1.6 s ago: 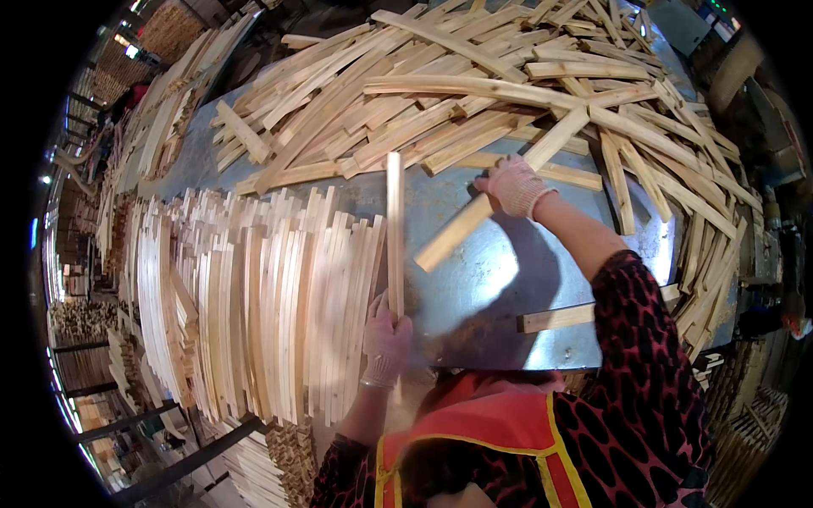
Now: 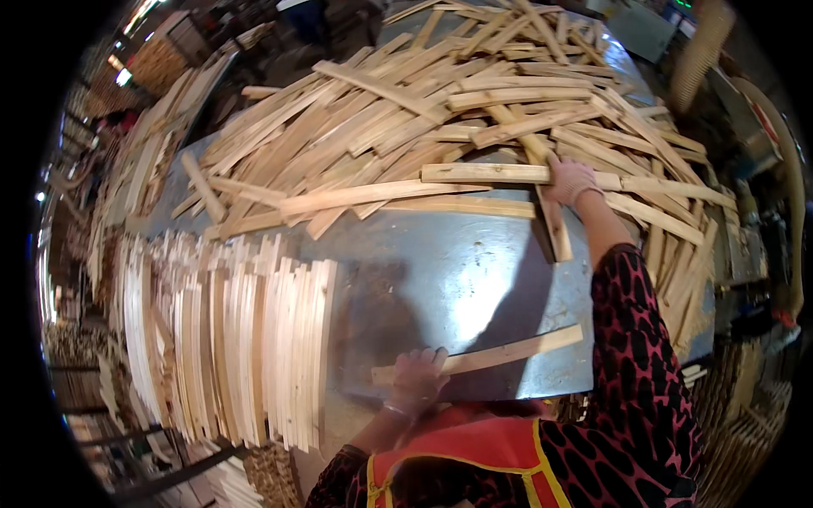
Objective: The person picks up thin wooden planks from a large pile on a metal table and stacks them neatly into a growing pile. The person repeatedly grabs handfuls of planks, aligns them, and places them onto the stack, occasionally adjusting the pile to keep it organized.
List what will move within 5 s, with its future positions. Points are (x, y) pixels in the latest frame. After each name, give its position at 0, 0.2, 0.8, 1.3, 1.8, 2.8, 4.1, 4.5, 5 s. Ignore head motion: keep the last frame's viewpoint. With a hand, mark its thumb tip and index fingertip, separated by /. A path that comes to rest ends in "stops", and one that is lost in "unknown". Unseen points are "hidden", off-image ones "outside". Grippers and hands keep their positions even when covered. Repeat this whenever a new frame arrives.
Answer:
flat pale wooden plank: (480, 357) (428, 340) (359, 334) (335, 335) hidden hidden hidden hidden hidden
knotty wooden plank: (521, 175) (495, 188) (352, 339) (334, 341) (334, 341) hidden hidden hidden hidden
yellowish wooden plank: (550, 206) (550, 206) (550, 206) (516, 206) (435, 313) (333, 344) hidden hidden hidden
tan wooden plank: hidden (543, 185) (543, 185) (540, 190) (456, 266) (468, 148) hidden hidden hidden
tan wooden plank: hidden hidden (571, 279) (571, 279) (571, 279) (571, 279) (355, 339) (357, 352) hidden
flat wooden plank: hidden hidden hidden (635, 178) (635, 178) (635, 178) (635, 178) (486, 280) (448, 329)
left hand: (449, 383)/(443, 352) (402, 393)/(390, 378) (376, 399)/(352, 378) (340, 388)/(328, 369) (454, 348)/(450, 326) (358, 375)/(339, 352) (373, 390)/(354, 367) (423, 373)/(404, 342) (431, 385)/(421, 364)
right hand: (547, 185)/(551, 158) (541, 233)/(538, 210) (362, 364)/(384, 339) (514, 226)/(539, 180) (456, 362)/(466, 334) (494, 195)/(485, 170) (369, 344)/(374, 332) (456, 288)/(448, 273) (521, 233)/(517, 210)

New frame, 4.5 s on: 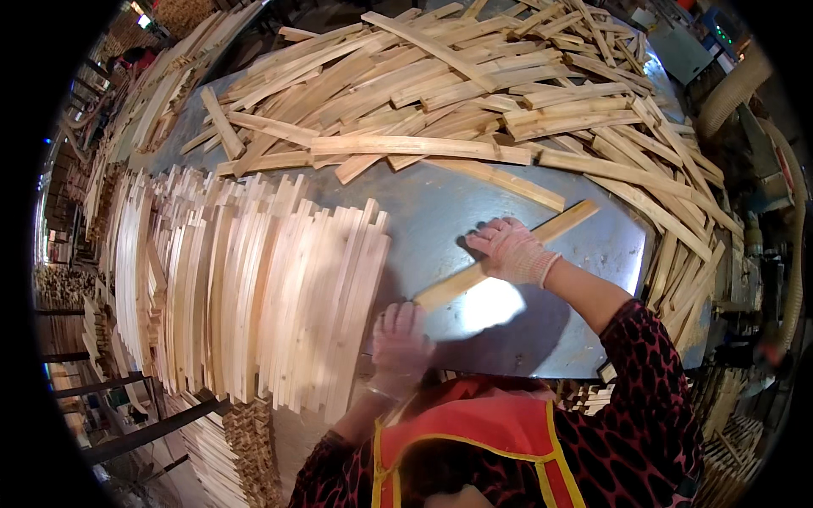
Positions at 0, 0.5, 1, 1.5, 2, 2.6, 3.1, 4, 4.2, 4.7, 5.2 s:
flat wooden plank: (508, 254) (466, 297) (377, 294) hidden hidden hidden hidden hidden hidden hidden hidden
thin tan wooden plank: hidden (518, 176) (392, 281) (389, 282) hidden hidden hidden hidden hidden hidden hidden
long pale wooden plank: (422, 147) (422, 147) (422, 147) (369, 172) (283, 331) (207, 315) hidden hidden hidden hidden hidden
golden wooden plank: (495, 180) (495, 180) (495, 180) (495, 180) (495, 180) (495, 180) (496, 195) (418, 327) (383, 325) hidden hidden
long wooden plank: hidden hidden (631, 194) (631, 194) (631, 194) (631, 194) (631, 194) (460, 293) (402, 301) (381, 308) hidden
handful of wooden planks: hidden hidden hidden hidden hidden hidden hidden hidden hidden (650, 182) (636, 213)
left hand: (430, 341)/(416, 306) (436, 354)/(428, 331) (390, 352)/(370, 324) (382, 342)/(375, 316) (328, 318)/(328, 299) (232, 345)/(208, 328) (408, 353)/(395, 319) (417, 349)/(415, 333) (404, 363)/(382, 335) (384, 362)/(362, 337) (480, 346)/(465, 308)
right hand: (480, 257)/(473, 241) (546, 215)/(544, 193) (390, 325)/(399, 312) (421, 159)/(414, 138) (363, 294)/(337, 281) (439, 347)/(436, 326) (523, 241)/(525, 234) (461, 280)/(464, 277) (398, 323)/(404, 310) (598, 191)/(613, 165) (600, 236)/(594, 206)

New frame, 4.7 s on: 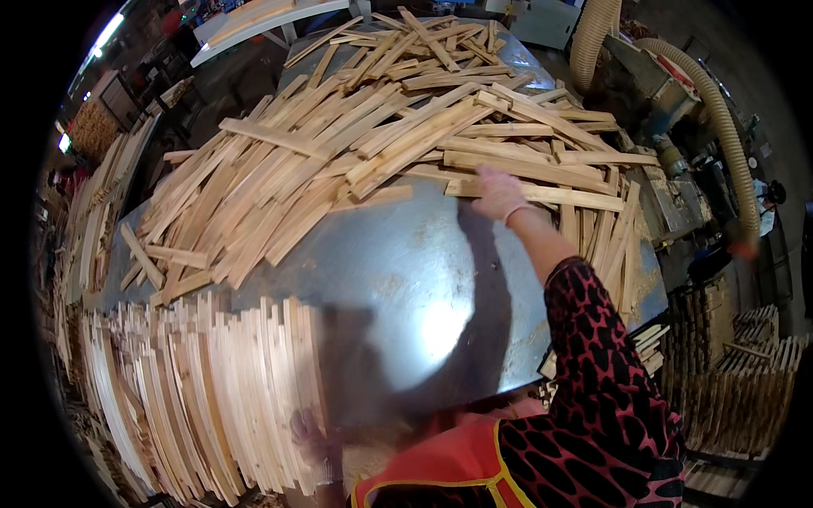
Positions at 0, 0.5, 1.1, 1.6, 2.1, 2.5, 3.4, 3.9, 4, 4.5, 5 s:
handful of wooden planks: (527, 169) (519, 208) (494, 266) (361, 365) (356, 388) (331, 375) hidden hidden hidden hidden hidden
reddish wooden plank: hidden hidden (466, 299) (349, 337) (254, 390) (196, 430) hidden hidden hidden hidden hidden
flat tan wooden plank: hidden hidden (499, 284) (456, 321) (456, 321) (449, 322) (322, 385) hidden hidden hidden hidden
pale wooden plank: (536, 194) (536, 194) (536, 194) (536, 194) (536, 194) (536, 194) (381, 352) (330, 386) (330, 381) hidden hidden
pair of wooden planks: hidden hidden hidden hidden hidden hidden (502, 193) (405, 310) (377, 354) (339, 368) (340, 377)
flat wooden plank: hidden hidden hidden hidden hidden hidden hidden (414, 166) (414, 166) (414, 166) (470, 255)
left hand: (334, 427)/(306, 410) (404, 392)/(376, 362) (446, 401)/(428, 368) (371, 394)/(349, 376) (285, 448)/(271, 434) (221, 473)/(200, 460) (392, 413)/(375, 395) (368, 411)/(337, 391) (392, 417)/(359, 394) (369, 420)/(343, 397) (427, 374)/(407, 339)
right hand: (475, 203)/(483, 170) (490, 246)/(474, 219) (480, 284)/(485, 280) (370, 378)/(371, 361) (337, 354)/(345, 348) (437, 337)/(411, 308) (505, 192)/(492, 182) (397, 288)/(399, 279) (374, 321)/(376, 322) (372, 359)/(374, 343) (456, 252)/(445, 238)

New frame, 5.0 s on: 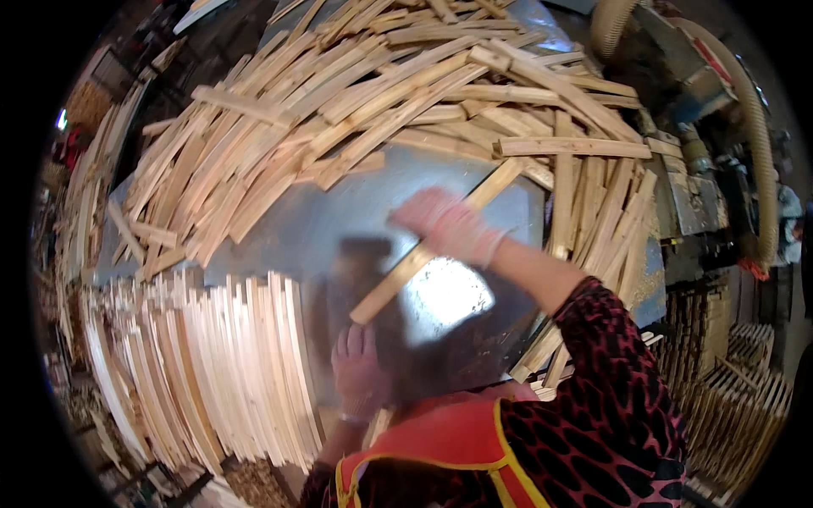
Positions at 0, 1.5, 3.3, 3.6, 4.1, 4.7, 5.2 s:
flat wooden plank: (436, 241) (314, 354) hidden hidden hidden hidden hidden
orange-tan wooden plank: (572, 147) (572, 147) (406, 287) (446, 269) (455, 290) (368, 353) hidden
handful of pale wooden planks: hidden hidden (572, 279) (613, 258) (577, 272) (379, 339) (334, 340)
left hand: (389, 362)/(368, 325) (205, 437)/(179, 428) (338, 412)/(310, 390) (369, 356)/(354, 324) (416, 351)/(417, 335) (381, 426)/(357, 393) (387, 404)/(361, 371)
right hand: (425, 233)/(413, 217) (357, 366)/(365, 341) (359, 343)/(364, 326) (615, 233)/(620, 237) (586, 235)/(591, 231) (382, 362)/(396, 338) (564, 231)/(584, 231)

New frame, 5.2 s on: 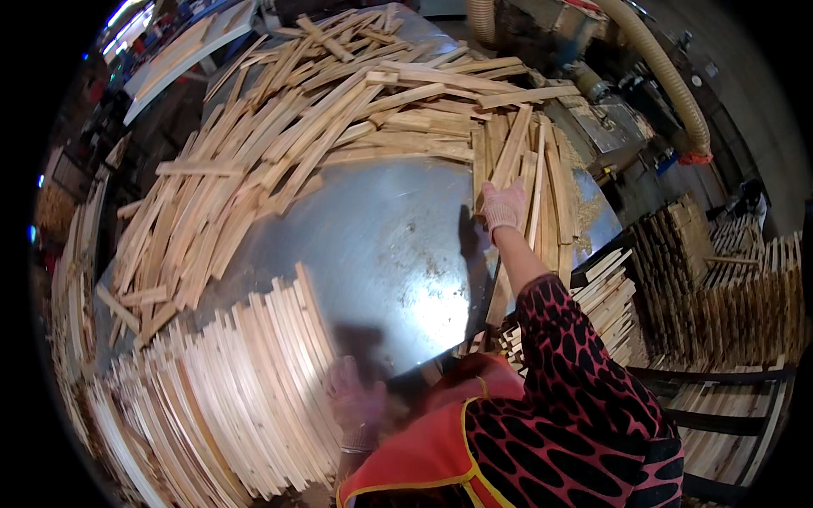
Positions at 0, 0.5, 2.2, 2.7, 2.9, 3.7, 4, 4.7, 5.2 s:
tan wooden plank: (504, 171) (445, 240) (342, 319) hidden hidden hidden hidden hidden hidden
long flat wooden plank: (508, 260) (508, 260) (490, 250) (443, 257) (400, 310) (370, 337) (370, 337) hidden hidden
notched wooden plank: hidden (552, 201) (560, 214) (492, 223) (410, 318) (376, 344) (380, 338) (360, 352) hidden
left hand: (379, 387)/(346, 360) (430, 320)/(404, 299) (469, 345)/(454, 310) (457, 365)/(456, 333) (440, 405)/(426, 378) (382, 475)/(372, 467) (383, 433)/(361, 421) (308, 436)/(292, 430) (331, 353)/(320, 354)
right hand: (481, 186)/(500, 181) (454, 309)/(460, 269) (555, 216)/(568, 212) (486, 289)/(483, 275) (418, 353)/(417, 330) (365, 309)/(374, 288) (372, 326)/(369, 311) (314, 250)/(301, 237) (313, 263)/(298, 238)

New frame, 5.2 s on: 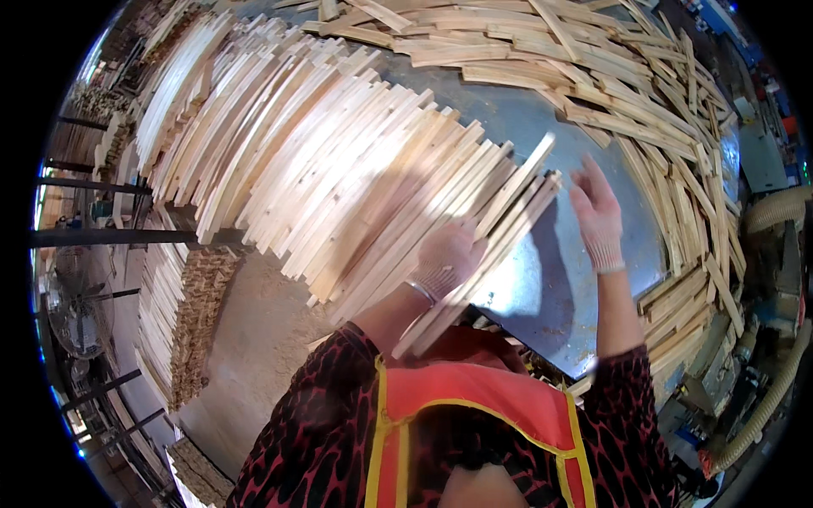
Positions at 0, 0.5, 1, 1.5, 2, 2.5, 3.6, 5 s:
thin whitish wooden plank: (480, 226) (340, 207) (346, 168) (329, 180) hidden hidden hidden hidden
thin yellowish wooden plank: hidden hidden hidden (400, 197) (426, 127) (330, 180) hidden hidden
bundle of aligned wooden planks: hidden hidden hidden (438, 243) (438, 243) (438, 243) (421, 235) (477, 226)
left hand: (486, 241)/(473, 228) (366, 211)/(358, 187) (345, 187)/(333, 169) (395, 230)/(395, 212) (430, 135)/(423, 120) (349, 193)/(332, 181) (263, 145)/(253, 129) (465, 234)/(435, 220)
right hand: (571, 187)/(582, 158) (464, 276)/(500, 249) (522, 242)/(531, 223) (490, 116)/(499, 104) (552, 210)/(570, 195) (485, 259)/(503, 237) (489, 266)/(508, 240) (518, 240)/(529, 230)

